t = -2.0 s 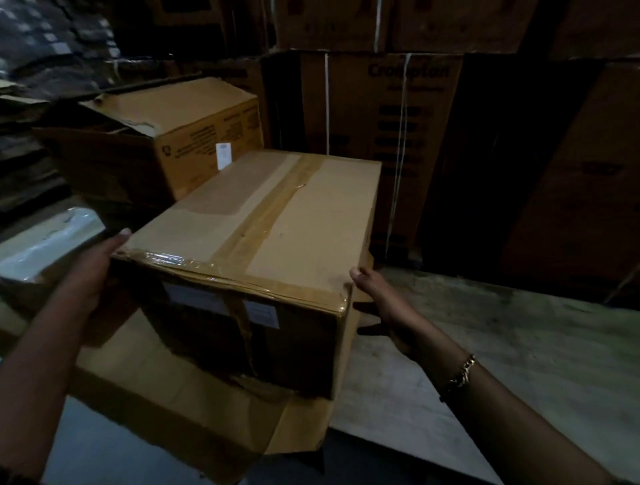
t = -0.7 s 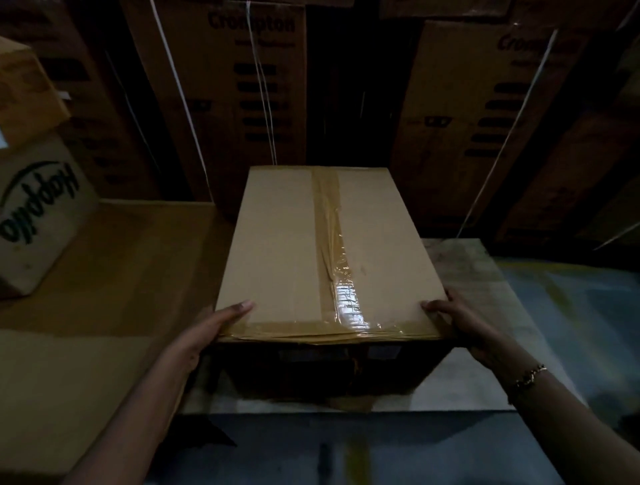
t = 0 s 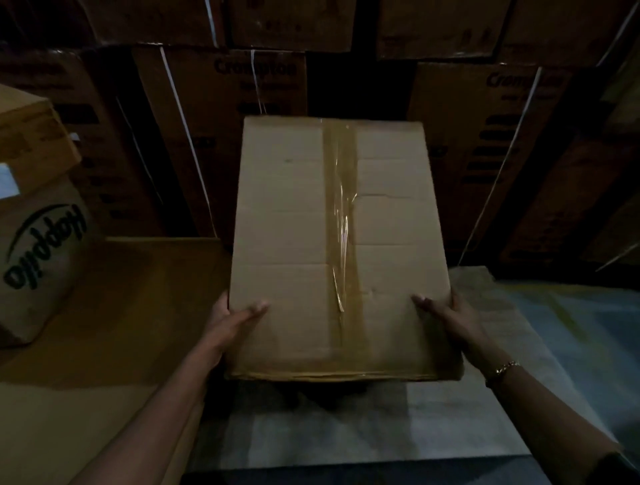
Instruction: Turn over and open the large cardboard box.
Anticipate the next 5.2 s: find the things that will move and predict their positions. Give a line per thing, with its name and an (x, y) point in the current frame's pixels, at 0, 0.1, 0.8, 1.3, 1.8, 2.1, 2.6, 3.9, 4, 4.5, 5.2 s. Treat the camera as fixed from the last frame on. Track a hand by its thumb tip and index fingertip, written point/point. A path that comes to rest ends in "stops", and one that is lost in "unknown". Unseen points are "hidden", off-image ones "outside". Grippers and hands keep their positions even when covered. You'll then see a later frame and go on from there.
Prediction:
large Portronics cardboard box: (340, 255) (341, 244) (348, 272) (348, 271) (355, 247) (347, 309) (343, 317) (577, 303) (588, 317) (601, 342) (600, 350)
left hand: (269, 306)/(249, 294) (268, 324)/(245, 303) (260, 369)/(255, 349) (237, 177)/(229, 202) (273, 319)/(250, 281) (252, 406)/(238, 384) (237, 332)/(249, 335) (511, 343)/(481, 341) (521, 351)/(494, 349) (543, 364)/(495, 358) (607, 364)/(555, 316)
right hand: (419, 298)/(431, 286) (414, 313)/(430, 292) (453, 342)/(448, 325) (469, 178)/(465, 218) (445, 306)/(453, 281) (448, 404)/(442, 376) (455, 338)/(445, 351) outside outside outside (616, 351)/(599, 303)

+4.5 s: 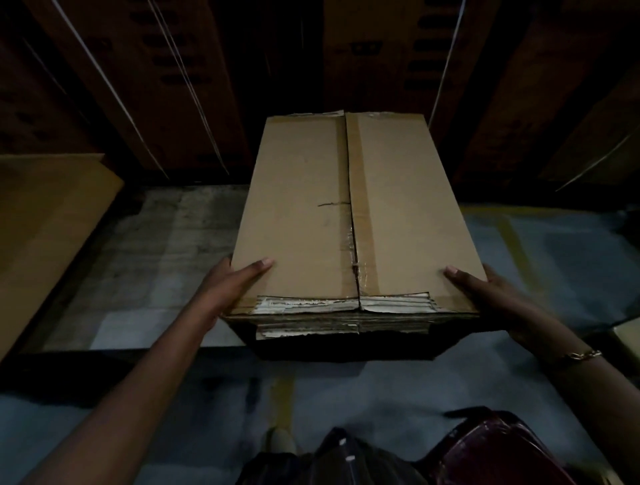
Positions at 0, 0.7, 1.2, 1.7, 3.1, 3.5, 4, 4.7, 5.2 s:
large Portronics cardboard box: (352, 240) (351, 248) (352, 250) (351, 250) (353, 279) (338, 288) (342, 256) (349, 230) (344, 190)
left hand: (272, 258)/(259, 257) (350, 259)/(328, 217) (183, 163)/(187, 125) (211, 244)/(211, 257) (300, 187)/(284, 220) (303, 369)/(292, 311) (303, 337)/(281, 310) (327, 233)/(307, 212) (318, 133)/(306, 96)
right hand: (447, 268)/(454, 265) (347, 246)/(362, 202) (505, 162)/(498, 119) (479, 223)/(505, 222) (476, 177)/(440, 205) (404, 371)/(400, 310) (394, 336)/(404, 317) (362, 207)/(379, 195) (377, 127)/(388, 93)

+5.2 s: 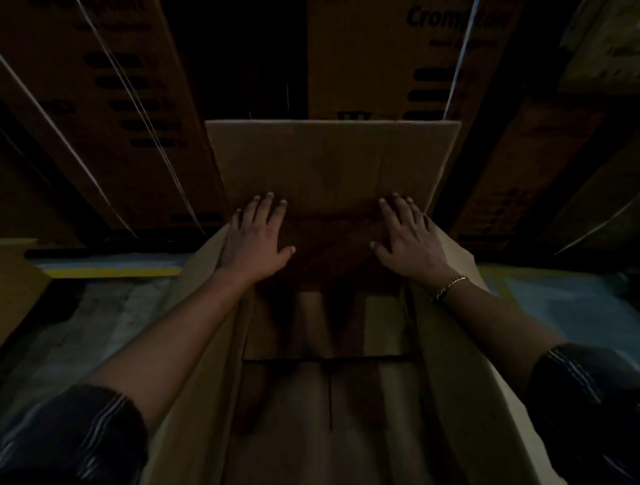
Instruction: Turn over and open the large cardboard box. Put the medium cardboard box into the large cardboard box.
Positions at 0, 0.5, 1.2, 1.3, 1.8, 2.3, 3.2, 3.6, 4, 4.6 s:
large Portronics cardboard box: (330, 330) (329, 349) (334, 381) (334, 393) (336, 407) (343, 411) (359, 469) stops
left hand: (295, 246)/(280, 200) (286, 235)/(271, 219) (220, 368)/(184, 316) (201, 437)/(173, 379) outside/(163, 470) outside/(165, 468) unknown
right hand: (372, 241)/(385, 198) (374, 233)/(389, 220) (450, 332)/(469, 288) (472, 395)/(488, 345) outside/(530, 455) outside/(529, 452) outside outside outside outside

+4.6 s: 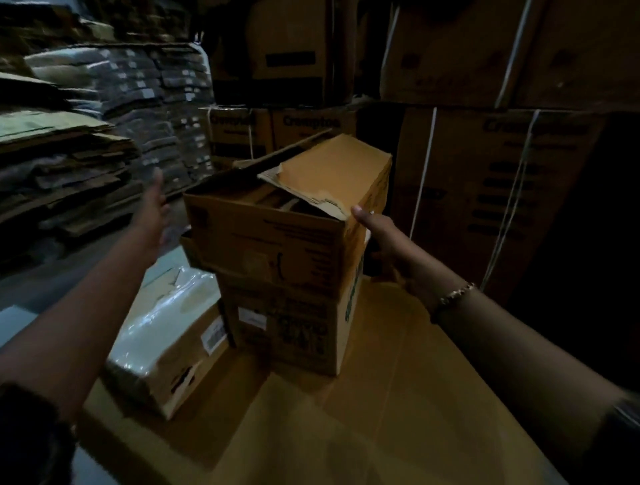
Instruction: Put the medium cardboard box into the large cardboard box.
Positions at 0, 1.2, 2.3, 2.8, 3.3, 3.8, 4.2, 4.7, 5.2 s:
medium orange-brown box with torn flaps: (295, 215) (404, 182) hidden hidden outside outside outside outside outside
left hand: (160, 169)/(173, 194) (322, 224)/(320, 226) unknown
right hand: (350, 203)/(363, 212) (487, 235)/(519, 220) unknown

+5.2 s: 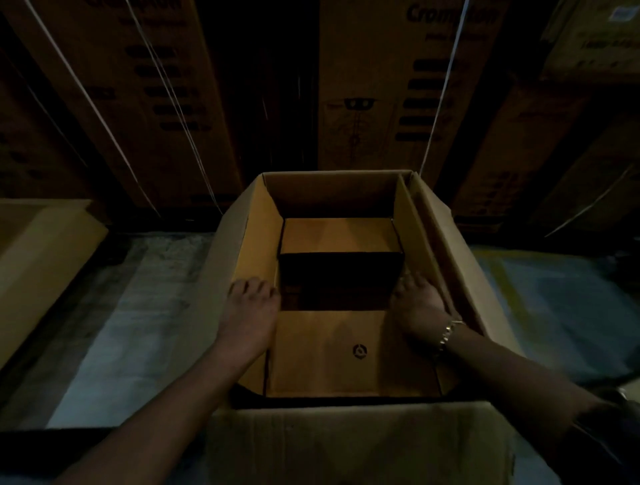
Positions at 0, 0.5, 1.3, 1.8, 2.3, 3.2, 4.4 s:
medium orange-brown box with torn flaps: (345, 300) (346, 303) (352, 309) (345, 300) (350, 291) (347, 285) (352, 300)
left hand: (265, 315)/(271, 293) (296, 357)/(282, 380) (301, 372)/(284, 315) (303, 348)/(285, 295) (285, 263)/(272, 220) (289, 207)/(289, 191) (276, 286)/(269, 259)
right hand: (401, 316)/(396, 292) (409, 352)/(438, 367) (393, 340)/(393, 315) (382, 315)/(386, 297) (381, 261)/(386, 254) (358, 223)/(371, 195) (383, 385)/(398, 379)

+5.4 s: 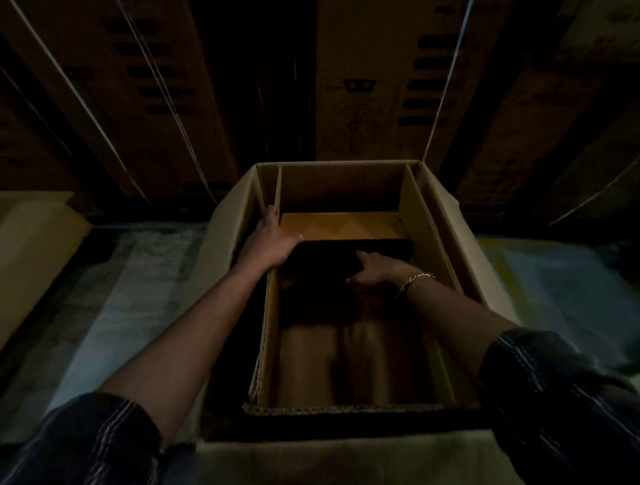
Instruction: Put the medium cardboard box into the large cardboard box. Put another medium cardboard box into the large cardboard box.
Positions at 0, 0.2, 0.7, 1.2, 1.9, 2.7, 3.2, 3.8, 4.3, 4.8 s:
medium orange-brown box with torn flaps: (352, 305) (352, 302) (348, 288) (358, 290) (361, 293) (290, 324) hidden hidden hidden hidden
left hand: (305, 232)/(277, 203) (297, 211)/(272, 188) (291, 201)/(278, 177) (298, 206)/(284, 183) (281, 279)/(261, 244) outside outside outside outside outside
right hand: (346, 279)/(357, 249) (346, 251)/(359, 224) (350, 212)/(360, 181) (376, 211)/(380, 182) (443, 281)/(450, 255) (111, 254)/(176, 189) outside outside outside outside

